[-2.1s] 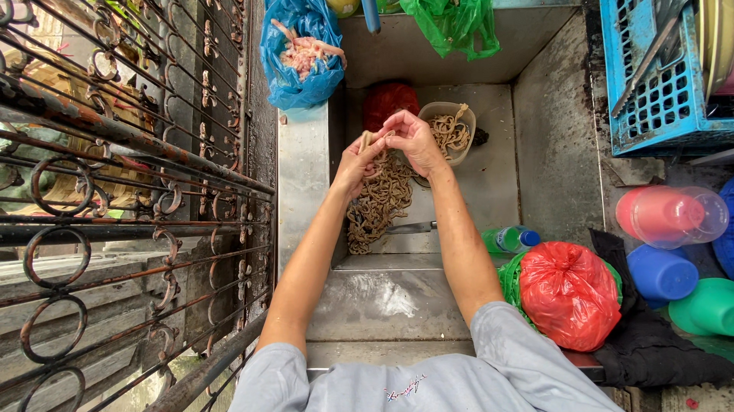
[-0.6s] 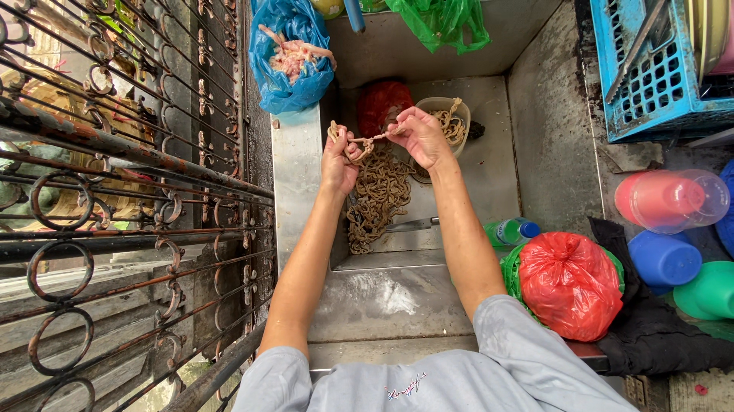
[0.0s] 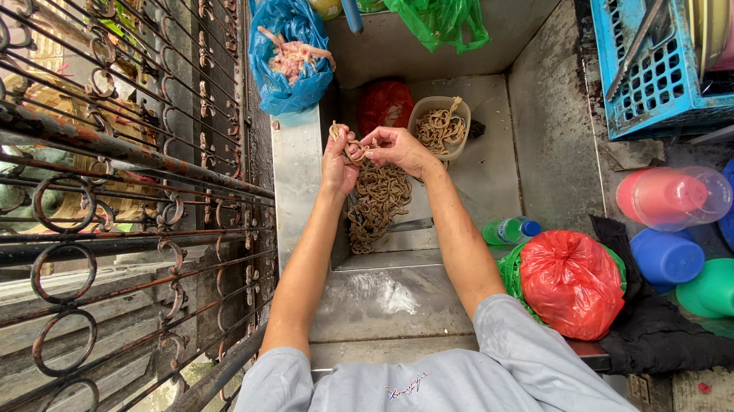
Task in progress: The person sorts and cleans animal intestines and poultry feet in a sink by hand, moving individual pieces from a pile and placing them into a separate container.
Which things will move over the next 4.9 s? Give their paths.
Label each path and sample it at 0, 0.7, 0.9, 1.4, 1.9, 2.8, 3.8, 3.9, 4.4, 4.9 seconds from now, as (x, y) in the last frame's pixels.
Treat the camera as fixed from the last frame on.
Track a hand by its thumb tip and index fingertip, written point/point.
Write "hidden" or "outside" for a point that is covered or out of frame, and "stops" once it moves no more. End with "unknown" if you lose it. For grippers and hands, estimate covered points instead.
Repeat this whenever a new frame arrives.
tan intestine strand: (351, 148) (352, 151) (352, 151) (369, 148) (363, 153) (357, 155) (432, 133) hidden hidden hidden
left hand: (341, 129)/(346, 128) (342, 131)/(347, 130) (341, 131)/(346, 132) (380, 144)/(378, 149) (362, 137)/(362, 139) (355, 139)/(357, 142) (426, 122)/(424, 126) (382, 139)/(387, 135) (364, 141)/(370, 136) (369, 141)/(373, 137)
right hand: (364, 156)/(361, 143) (362, 169)/(368, 160) (364, 164)/(374, 160) (377, 151)/(380, 144) (371, 145)/(374, 143) outside (466, 77)/(465, 70) (419, 122)/(415, 118) (402, 179)/(400, 181) (389, 188)/(392, 182)

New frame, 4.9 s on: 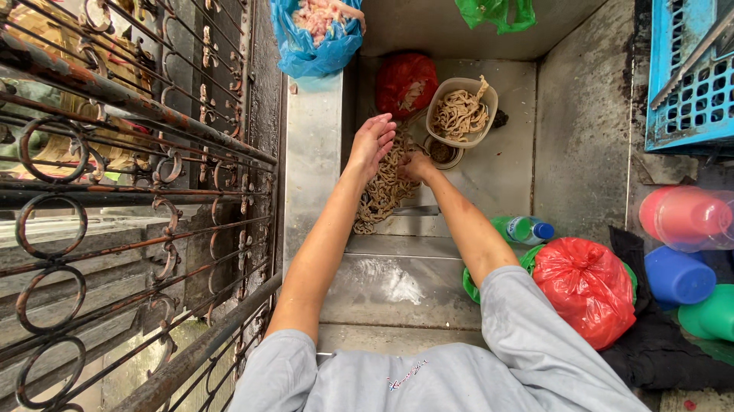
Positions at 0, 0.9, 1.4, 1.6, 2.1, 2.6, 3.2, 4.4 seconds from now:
tan intestine strand: hidden hidden (407, 123) (401, 124) (398, 122) (386, 130) (386, 132) (377, 110)
left hand: (384, 119)/(389, 114) (383, 117)/(387, 112) (402, 114)/(398, 107) (399, 113)/(397, 111) (393, 113)/(394, 112) (392, 104)/(392, 95) (388, 101)/(378, 83) (361, 94)/(377, 100)
right hand: (395, 169)/(398, 163) (399, 162)/(400, 166) (401, 106)/(404, 107) (394, 111)/(399, 112) (395, 101)/(395, 100) (380, 145)/(373, 124) (389, 123)/(390, 137) (384, 112)/(391, 101)

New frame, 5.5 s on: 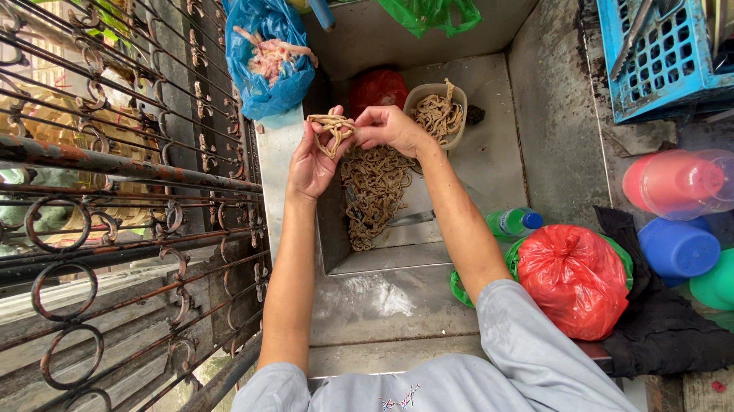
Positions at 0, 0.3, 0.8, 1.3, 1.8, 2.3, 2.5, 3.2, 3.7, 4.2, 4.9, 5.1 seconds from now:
tan intestine strand: (334, 130) (336, 133) (339, 135) (343, 142) (342, 137) (359, 141) (350, 143) stops
left hand: (306, 123)/(321, 129) (306, 125)/(321, 131) (310, 126)/(326, 131) (328, 130)/(344, 135) (315, 126)/(333, 132) (341, 133)/(345, 121) (367, 148)/(362, 136) (360, 144)/(359, 147) (351, 141)/(355, 144) (339, 135)/(343, 135) (347, 135)/(348, 131) (347, 135)/(349, 132)
right hand: (356, 134)/(356, 127) (370, 143)/(371, 135) (380, 127)/(372, 123) (349, 137)/(350, 128) (373, 131)/(364, 126) (374, 135)/(374, 139) (372, 142)/(374, 144) (359, 149)/(359, 143) (360, 149)/(358, 142) (370, 130)/(375, 127) (364, 147)/(367, 145) (380, 136)/(376, 134)

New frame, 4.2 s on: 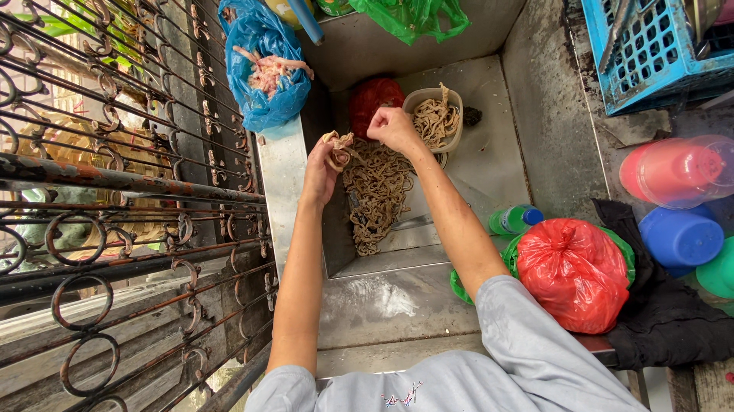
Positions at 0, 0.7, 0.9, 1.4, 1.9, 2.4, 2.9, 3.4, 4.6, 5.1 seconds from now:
tan intestine strand: (338, 150) (345, 153) (344, 151) (342, 150) (341, 150) (344, 156) (371, 138) (426, 124) hidden hidden
tan intestine strand: hidden hidden hidden hidden hidden hidden hidden hidden (345, 163) (318, 184)
left hand: (334, 141)/(339, 141) (341, 140)/(343, 137) (342, 141)/(344, 137) (342, 140)/(345, 140) (343, 140)/(349, 139) (337, 143)/(340, 146) (376, 142)/(372, 142) (347, 150)/(350, 141) (335, 129)/(344, 130) (273, 145)/(282, 149)
right hand: (365, 135)/(370, 131) (360, 151)/(363, 149) (375, 140)/(371, 138) (362, 30)/(346, 29) outside (349, 171)/(343, 169) (365, 114)/(356, 129) (409, 123)/(410, 115) (318, 125)/(334, 126) (334, 171)/(344, 182)

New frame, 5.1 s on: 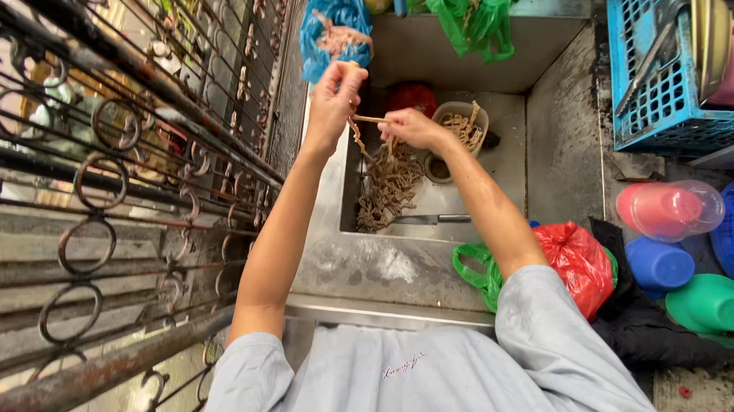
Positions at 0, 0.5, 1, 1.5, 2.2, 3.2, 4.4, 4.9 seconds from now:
tan intestine strand: (367, 126) (382, 146) (372, 146) (361, 133) (365, 140) (362, 134) (341, 128) (347, 128)
left hand: (351, 68)/(355, 76) (386, 134)/(381, 142) (351, 109)/(361, 123) (355, 111)/(366, 119) (334, 107)/(337, 114) (369, 120)/(366, 116) (328, 104)/(331, 108) (340, 106)/(347, 109)
right hand: (379, 125)/(383, 139) (388, 138)/(391, 128) (401, 163)/(404, 156) (364, 127)/(365, 114) (388, 122)/(388, 115) (368, 120)/(374, 120) (371, 127)/(363, 121) (353, 137)/(353, 135)

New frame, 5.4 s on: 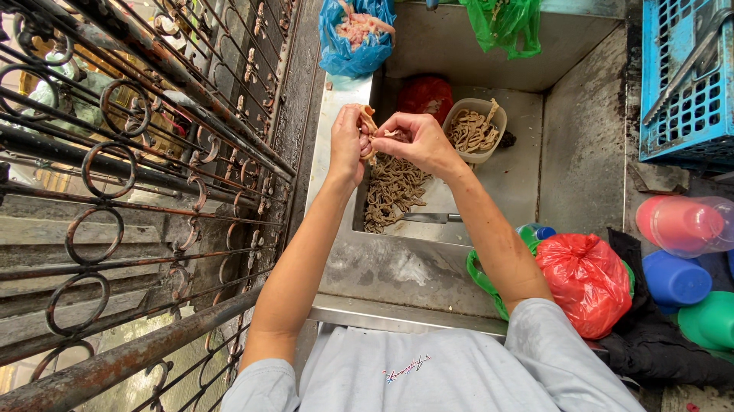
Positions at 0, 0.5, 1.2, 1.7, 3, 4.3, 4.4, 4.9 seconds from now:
tan intestine strand: (368, 129) (360, 133) (373, 134) (365, 136) (385, 160) (384, 131) (378, 127) (387, 139)
left hand: (361, 107)/(370, 111) (349, 102)/(357, 112) (367, 108)/(375, 112) (361, 110)/(369, 113) (384, 130)/(370, 129) (379, 100)/(386, 112) (359, 88)/(373, 96) (380, 159)/(373, 152)
right hand: (378, 144)/(378, 140) (389, 133)/(389, 135) (377, 144)/(377, 146) (387, 145)/(381, 148) (388, 155)/(395, 162) (387, 151)/(390, 162) (390, 158)/(392, 168) (397, 128)/(390, 141)

